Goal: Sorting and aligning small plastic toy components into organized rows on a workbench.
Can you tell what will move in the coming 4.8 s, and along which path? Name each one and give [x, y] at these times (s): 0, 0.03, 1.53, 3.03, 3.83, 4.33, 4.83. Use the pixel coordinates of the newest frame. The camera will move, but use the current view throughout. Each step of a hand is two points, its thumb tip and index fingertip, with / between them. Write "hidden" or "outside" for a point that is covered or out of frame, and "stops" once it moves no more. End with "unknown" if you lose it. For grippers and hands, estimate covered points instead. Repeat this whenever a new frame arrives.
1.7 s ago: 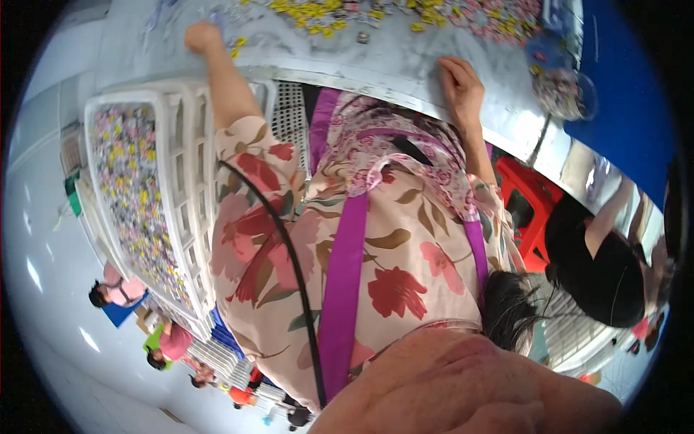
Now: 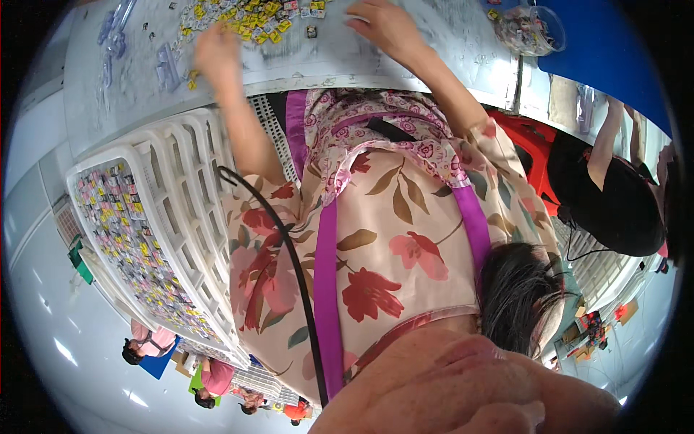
black toy tile: [311, 31] [311, 31] [315, 29] [376, 47] stops
left hand: [220, 36]/[212, 31] [248, 28]/[240, 21] [329, 31]/[319, 20] [372, 51]/[373, 39] outside outside [359, 11]/[356, 2]
right hand: [356, 24]/[361, 16] [346, 23]/[351, 16] [303, 7]/[310, 6] [387, 53]/[387, 42] outside [400, 6]/outside [403, 26]/[404, 17]

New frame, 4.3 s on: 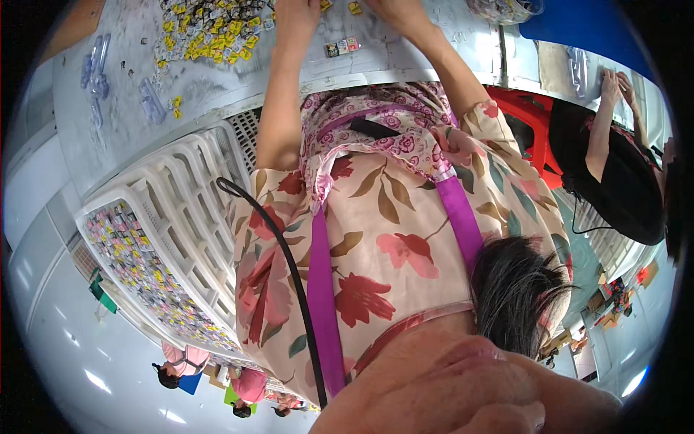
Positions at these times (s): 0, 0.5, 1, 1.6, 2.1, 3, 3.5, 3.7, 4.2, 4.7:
yellow toy tile: [324, 4] [326, 10] [331, 13] [331, 18] [331, 23] stops
yellow toy tile: [355, 8] [356, 11] [355, 12] [353, 19] [341, 21] stops
pink toy tile: hidden hidden hidden hidden hidden [367, 19] [353, 19] stops
black toy tile: hidden hidden hidden hidden hidden hidden hidden [310, 20] [323, 26] [322, 26]
left hand: outside [325, 11]/[321, 3] [326, 16]/[323, 10] [316, 7]/[309, 0] [334, 25]/[326, 13] [289, 1]/outside [278, 1]/outside [301, 17]/[305, 10] [327, 29]/[330, 16] [233, 12]/[227, 4]
right hand: outside [372, 18]/[372, 9] [358, 17]/[354, 6] [354, 23]/[351, 14] [349, 25]/[343, 13] outside [371, 16]/[378, 11] [364, 20]/[377, 17] [360, 23]/[361, 10] [364, 18]/[364, 5]

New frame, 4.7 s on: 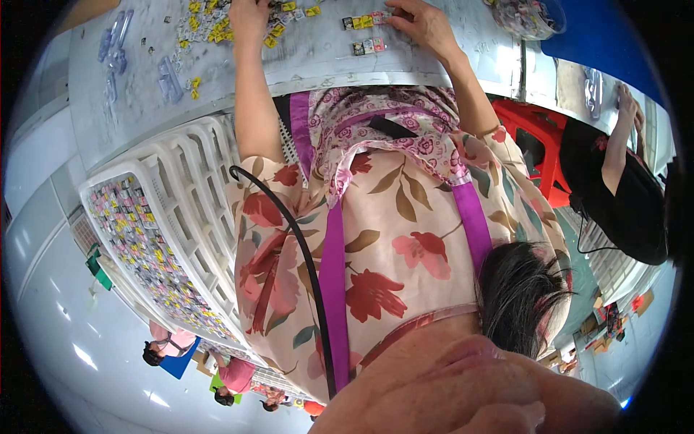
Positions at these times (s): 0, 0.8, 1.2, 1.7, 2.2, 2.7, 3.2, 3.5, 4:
left hand: [261, 1]/outside [346, 26]/[339, 17] outside outside [383, 5]/outside [333, 35]/[338, 12] [346, 35]/[345, 17] [353, 34]/[349, 17] [352, 35]/[347, 19]
right hand: [391, 20]/[392, 7] [397, 16]/[395, 4] [398, 16]/[394, 5] [403, 14]/[401, 1] [395, 21]/outside [403, 25]/[406, 10] [388, 27]/[389, 12] [386, 26]/[388, 14] [400, 24]/[392, 4]

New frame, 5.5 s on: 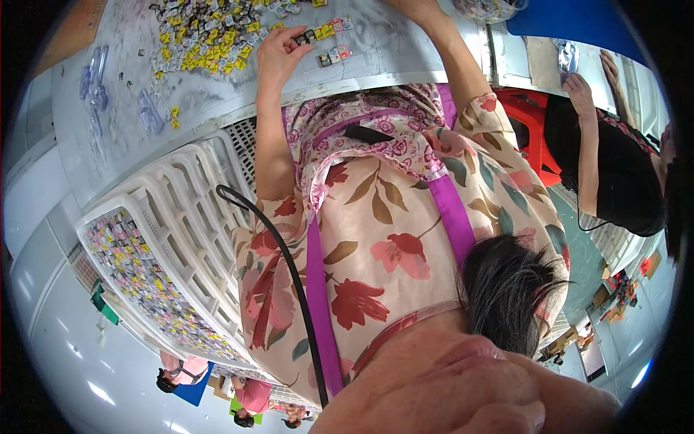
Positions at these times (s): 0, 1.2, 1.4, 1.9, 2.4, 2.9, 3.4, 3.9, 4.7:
yellow toy tile: [319, 34] [322, 32] [319, 33] [322, 49] [328, 72] [325, 69] [327, 69] [327, 68] hidden
yellow toy tile: [327, 29] [330, 28] [327, 30] [331, 46] [337, 68] [334, 66] [336, 66] [336, 65] hidden
pink toy tile: [337, 25] [339, 24] [337, 26] [340, 42] [345, 64] [343, 63] [346, 63] [345, 62] hidden
pink toy tile: [347, 23] [349, 21] [346, 24] [349, 38] [353, 62] [351, 61] [354, 60] [355, 59] hidden
black toy tile: [310, 36] [312, 34] [310, 35] [313, 51] [319, 73] [317, 71] hidden hidden hidden
black toy tile: [300, 40] [303, 36] [301, 38] [303, 54] [310, 75] [308, 74] hidden hidden hidden
left hand: [310, 48]/[303, 29] [313, 43]/[305, 27] [312, 44]/[305, 28] [312, 58]/[306, 45] [318, 80]/[313, 66] [315, 76]/[310, 67] [328, 72]/[321, 63] [332, 74]/[322, 64] [360, 74]/[350, 37]
right hand: outside [349, 31]/[348, 19] [341, 32]/[344, 21] [347, 46]/[346, 34] [353, 70]/[345, 54] [354, 68]/[347, 55] [362, 66]/[355, 50] [363, 68]/[359, 50] [382, 53]/[386, 30]

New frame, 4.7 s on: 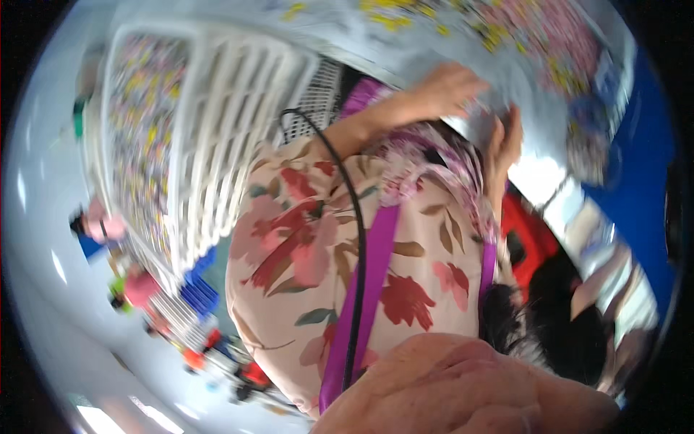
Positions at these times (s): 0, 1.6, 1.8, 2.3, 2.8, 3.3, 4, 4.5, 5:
clear plastic tray: hidden hidden hidden outside outside outside [464, 102] [459, 91] [459, 91]
pink toy tile: hidden hidden hidden hidden hidden hidden [523, 63] [493, 61] [496, 60]
left hand: [465, 116]/[486, 88] [119, 100]/[99, 93] outside outside outside outside [453, 93]/[462, 85] [471, 24]/[478, 18] [472, 27]/[477, 18]
right hand: [494, 118]/[511, 107] [492, 113]/[494, 102] [493, 116]/[495, 106] [483, 116]/[487, 107] [482, 116]/[486, 105] [502, 108]/[509, 98] [509, 74]/[515, 66] [488, 63]/[493, 53] [496, 68]/[503, 56]

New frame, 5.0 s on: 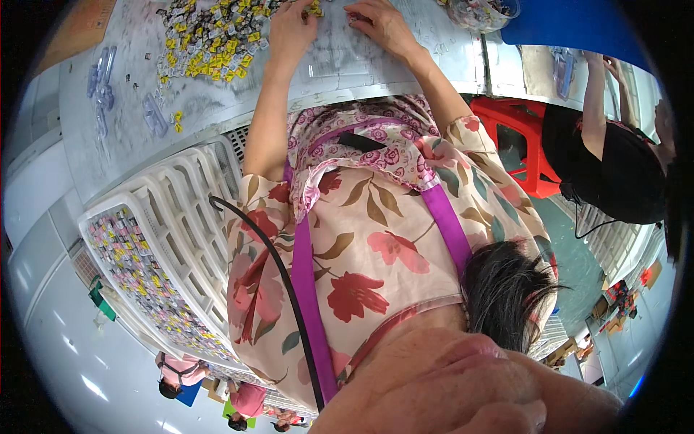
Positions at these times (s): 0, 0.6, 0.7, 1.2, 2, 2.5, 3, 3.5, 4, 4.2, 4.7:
yellow toy tile: [314, 10] [340, 15] [340, 15] [342, 14] [344, 27] [343, 56] [343, 66] stops
pink toy tile: [352, 16] [362, 14] [362, 15] [352, 14] hidden hidden [351, 66] stops
grey toy tile: hidden hidden hidden [332, 16] [334, 26] [337, 57] [338, 67] stops
left hand: [311, 11]/[309, 0] outside outside [325, 20]/[327, 12] [331, 32]/[333, 18] [336, 61]/[337, 46] [339, 72]/[335, 57] [272, 39]/[264, 28] [294, 44]/[289, 30] [305, 46]/[299, 28] [344, 40]/[339, 23]
right hand: [356, 22]/[353, 8] [361, 19]/[359, 3] [361, 19]/[360, 4] [351, 19]/[351, 9] [347, 30]/[351, 20] [351, 62]/[345, 47] [355, 77]/[348, 60] [371, 32]/[367, 17] [373, 24]/[367, 13] [362, 32]/[354, 18] [358, 41]/[349, 25]

